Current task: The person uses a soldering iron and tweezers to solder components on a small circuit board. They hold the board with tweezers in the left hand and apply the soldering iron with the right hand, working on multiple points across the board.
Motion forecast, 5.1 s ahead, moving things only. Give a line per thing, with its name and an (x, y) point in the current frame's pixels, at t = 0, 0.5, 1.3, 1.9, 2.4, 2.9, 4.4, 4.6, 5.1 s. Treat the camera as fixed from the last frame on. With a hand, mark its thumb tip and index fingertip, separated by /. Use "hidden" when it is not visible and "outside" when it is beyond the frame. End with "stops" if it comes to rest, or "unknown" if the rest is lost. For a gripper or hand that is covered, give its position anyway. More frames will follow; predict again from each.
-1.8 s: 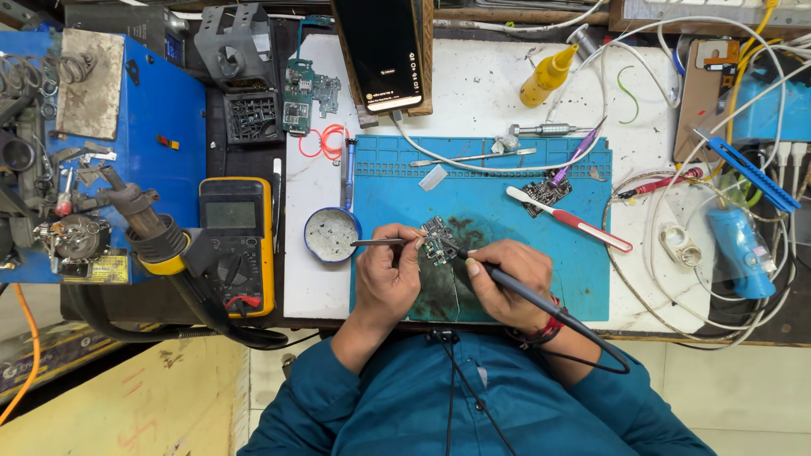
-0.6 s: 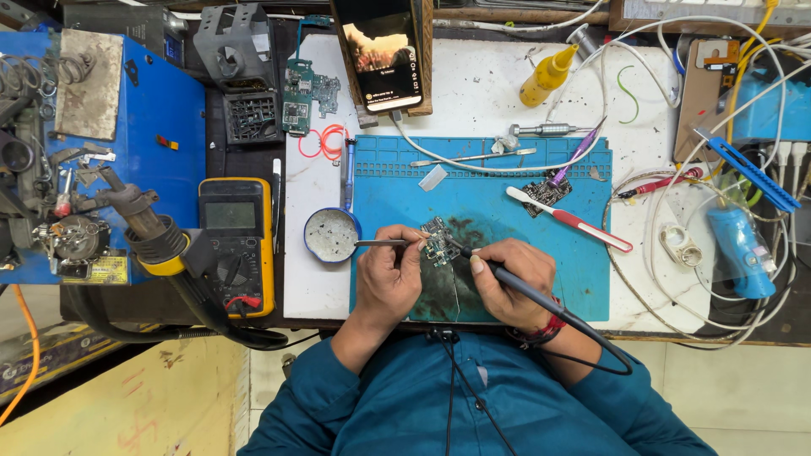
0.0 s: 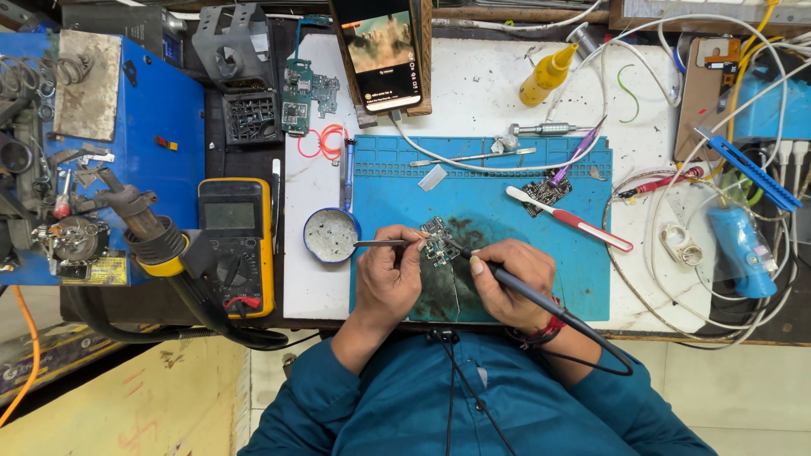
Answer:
grey soldering iron: (517, 284) (529, 287) (530, 272) (449, 288) (499, 286) (501, 313) stops
metal tweezers: (387, 242) (397, 244) (401, 237) (368, 305) (364, 258) (374, 259) stops
small green circuit board: (438, 241) (449, 243) (456, 237) (420, 261) (423, 254) stops
left hand: (419, 241)/(414, 235) (429, 242)/(425, 236) (438, 232)/(431, 226) (395, 292)/(384, 285) (401, 253)/(394, 246) (408, 255)/(402, 250) stops
right hand: (474, 256)/(480, 258) (486, 259)/(491, 260) (496, 248)/(496, 232) (421, 279)/(427, 245) (469, 269)/(480, 251) (460, 286)/(465, 279) (450, 289)/(458, 280) stops

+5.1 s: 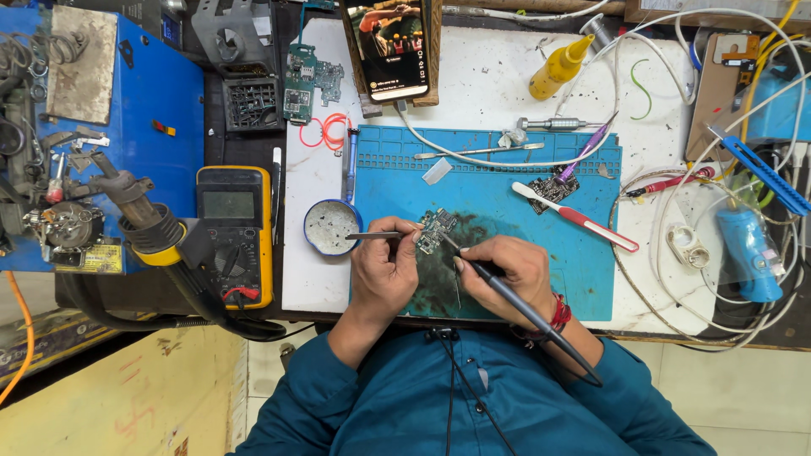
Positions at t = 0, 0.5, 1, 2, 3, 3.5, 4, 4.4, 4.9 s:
grey soldering iron: (504, 289) (501, 291) (501, 289) (478, 278) (498, 287) stops
right hand: (459, 264)/(467, 256) (457, 265)/(466, 256) (456, 264)/(465, 255) (453, 252)/(449, 223) (458, 262)/(464, 253) stops

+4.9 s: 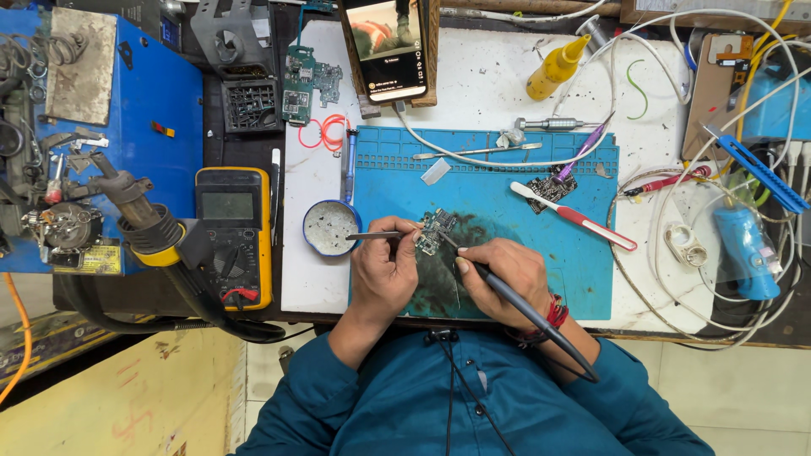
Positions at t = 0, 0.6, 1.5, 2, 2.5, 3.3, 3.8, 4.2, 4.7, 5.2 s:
grey soldering iron: (501, 286) (500, 287) (500, 288) (500, 290) (466, 263) (507, 276) (505, 286) stops
metal tweezers: (381, 236) (381, 236) (380, 236) (380, 236) (363, 231) (379, 230) stops
left hand: (416, 231)/(409, 226) (415, 232)/(408, 227) (415, 232)/(408, 227) (414, 231)/(408, 226) (401, 227)/(391, 221) (415, 230)/(408, 227) stops
right hand: (460, 260)/(465, 253) (459, 262)/(464, 253) (456, 264)/(463, 254) (458, 265)/(463, 257) (453, 250)/(440, 222) (470, 254)/(479, 240) (466, 259)/(470, 256) stops

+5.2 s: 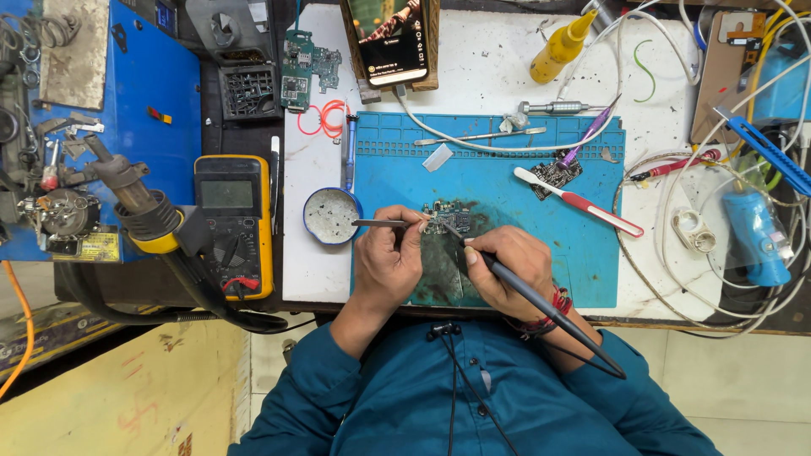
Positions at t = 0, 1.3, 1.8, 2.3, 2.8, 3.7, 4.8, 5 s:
metal tweezers: (387, 223) (385, 223) (385, 223) (385, 223) (368, 232) (291, 247) (385, 228) (386, 229)
left hand: (422, 221)/(413, 216) (421, 220)/(412, 215) (421, 220)/(412, 215) (421, 220)/(412, 215) (403, 228)/(395, 220) (328, 226)/(319, 222) (422, 222)/(413, 219) (422, 222)/(413, 219)

